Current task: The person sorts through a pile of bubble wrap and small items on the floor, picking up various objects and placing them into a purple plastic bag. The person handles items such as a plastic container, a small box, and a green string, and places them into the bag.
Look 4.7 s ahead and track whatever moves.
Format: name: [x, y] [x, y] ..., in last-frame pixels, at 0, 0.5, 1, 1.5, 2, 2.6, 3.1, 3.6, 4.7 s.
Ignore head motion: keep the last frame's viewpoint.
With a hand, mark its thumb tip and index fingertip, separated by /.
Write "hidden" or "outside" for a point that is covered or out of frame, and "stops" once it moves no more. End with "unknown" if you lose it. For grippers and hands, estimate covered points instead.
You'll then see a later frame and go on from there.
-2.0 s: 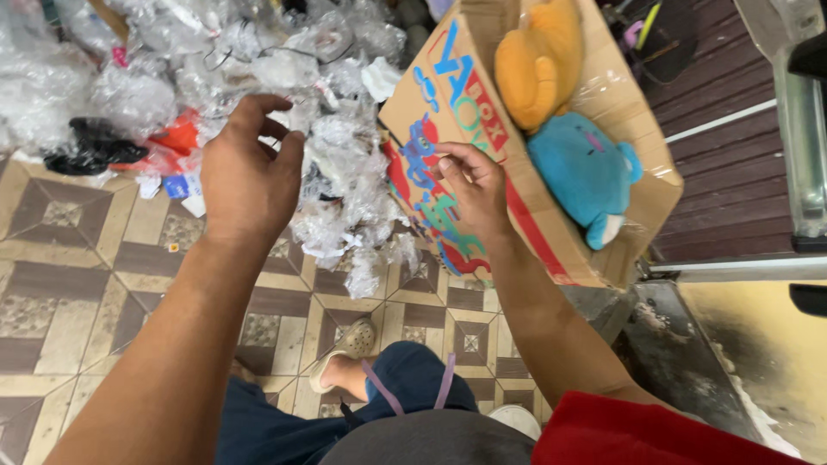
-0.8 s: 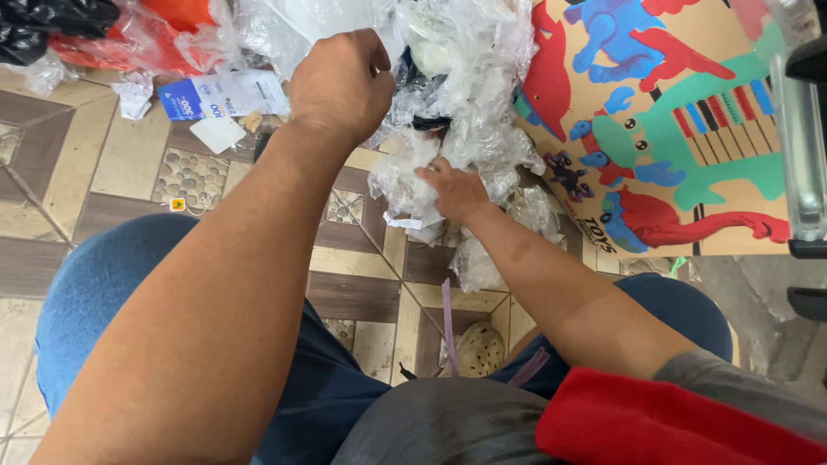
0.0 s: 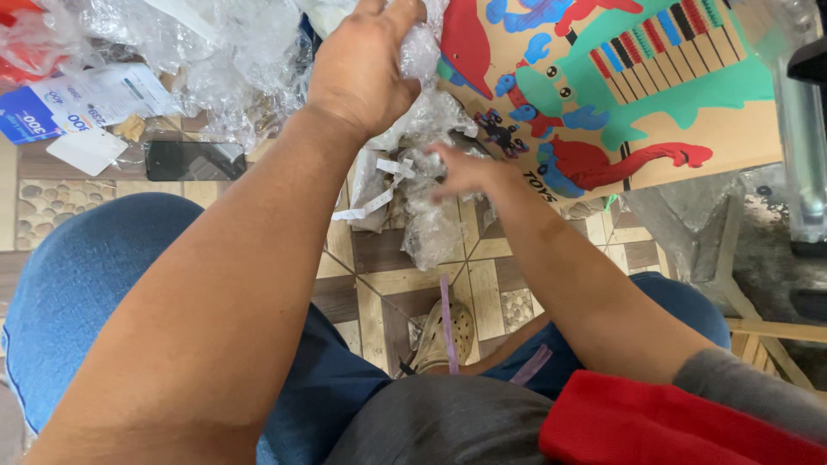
small balled wad of bubble wrap: [416, 52] [393, 26] [353, 49] [349, 48] [322, 50] [342, 59] [398, 40] [414, 32] [247, 67]
larger crumpled wad of bubble wrap: [430, 229] [438, 215] [397, 45] [407, 30] [446, 62] [514, 71] [629, 73] [690, 66] [600, 43]
left hand: [412, 90]/[417, 21] [391, 65]/outside [351, 92]/[337, 33] [349, 92]/[321, 10] [349, 87]/[307, 8] [391, 111]/[346, 8] [486, 116]/outside [541, 109]/outside [378, 171]/[138, 4]
right hand: [428, 199]/[421, 143] [432, 214]/[425, 164] [405, 29]/outside [399, 23]/outside [437, 63]/[459, 8] [497, 74]/outside [602, 74]/outside [660, 60]/outside [593, 24]/outside

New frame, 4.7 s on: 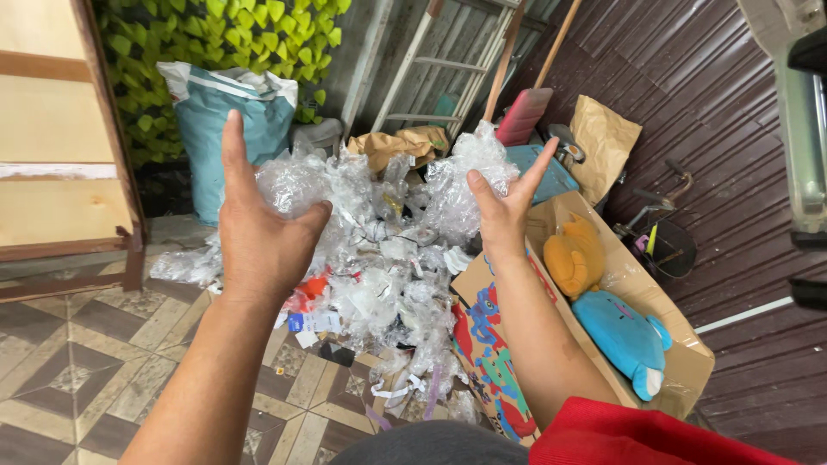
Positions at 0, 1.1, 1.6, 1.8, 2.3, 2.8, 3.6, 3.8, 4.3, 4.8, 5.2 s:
small balled wad of bubble wrap: [292, 185] outside outside outside outside outside outside hidden hidden hidden hidden
larger crumpled wad of bubble wrap: [468, 181] [281, 123] [177, 93] [131, 79] [23, 72] outside outside outside outside outside hidden
left hand: [321, 207]/[246, 128] [15, 158]/outside outside outside outside outside unknown
right hand: [472, 176]/[542, 137] [278, 120]/[339, 61] [151, 82]/[224, 35] [104, 67]/[190, 10] outside outside outside outside outside outside unknown

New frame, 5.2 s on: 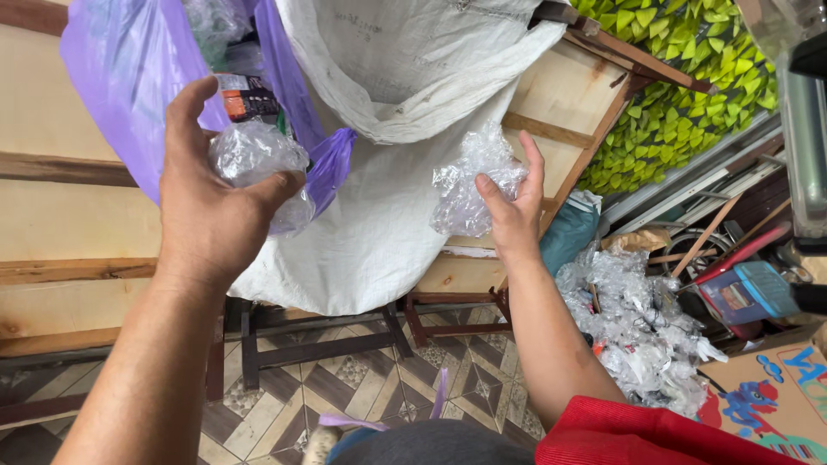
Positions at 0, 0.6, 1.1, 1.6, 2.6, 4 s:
small balled wad of bubble wrap: [260, 161] [120, 139] [184, 116] [181, 156] [228, 9] hidden
larger crumpled wad of bubble wrap: [476, 182] [346, 69] outside hidden hidden hidden
purple plastic bag: [194, 103] [213, 111] [261, 133] [299, 141] [253, 153] [254, 87]
left hand: [301, 185]/[215, 81] [90, 152]/[138, 34] [134, 143]/[167, 103] [133, 167]/[181, 120] [279, 42]/outside [336, 140]/[341, 131]
right hand: [481, 180]/[521, 136] [346, 65]/[393, 6] outside [216, 129]/[210, 121] [367, 139]/[353, 114] [423, 185]/[431, 164]

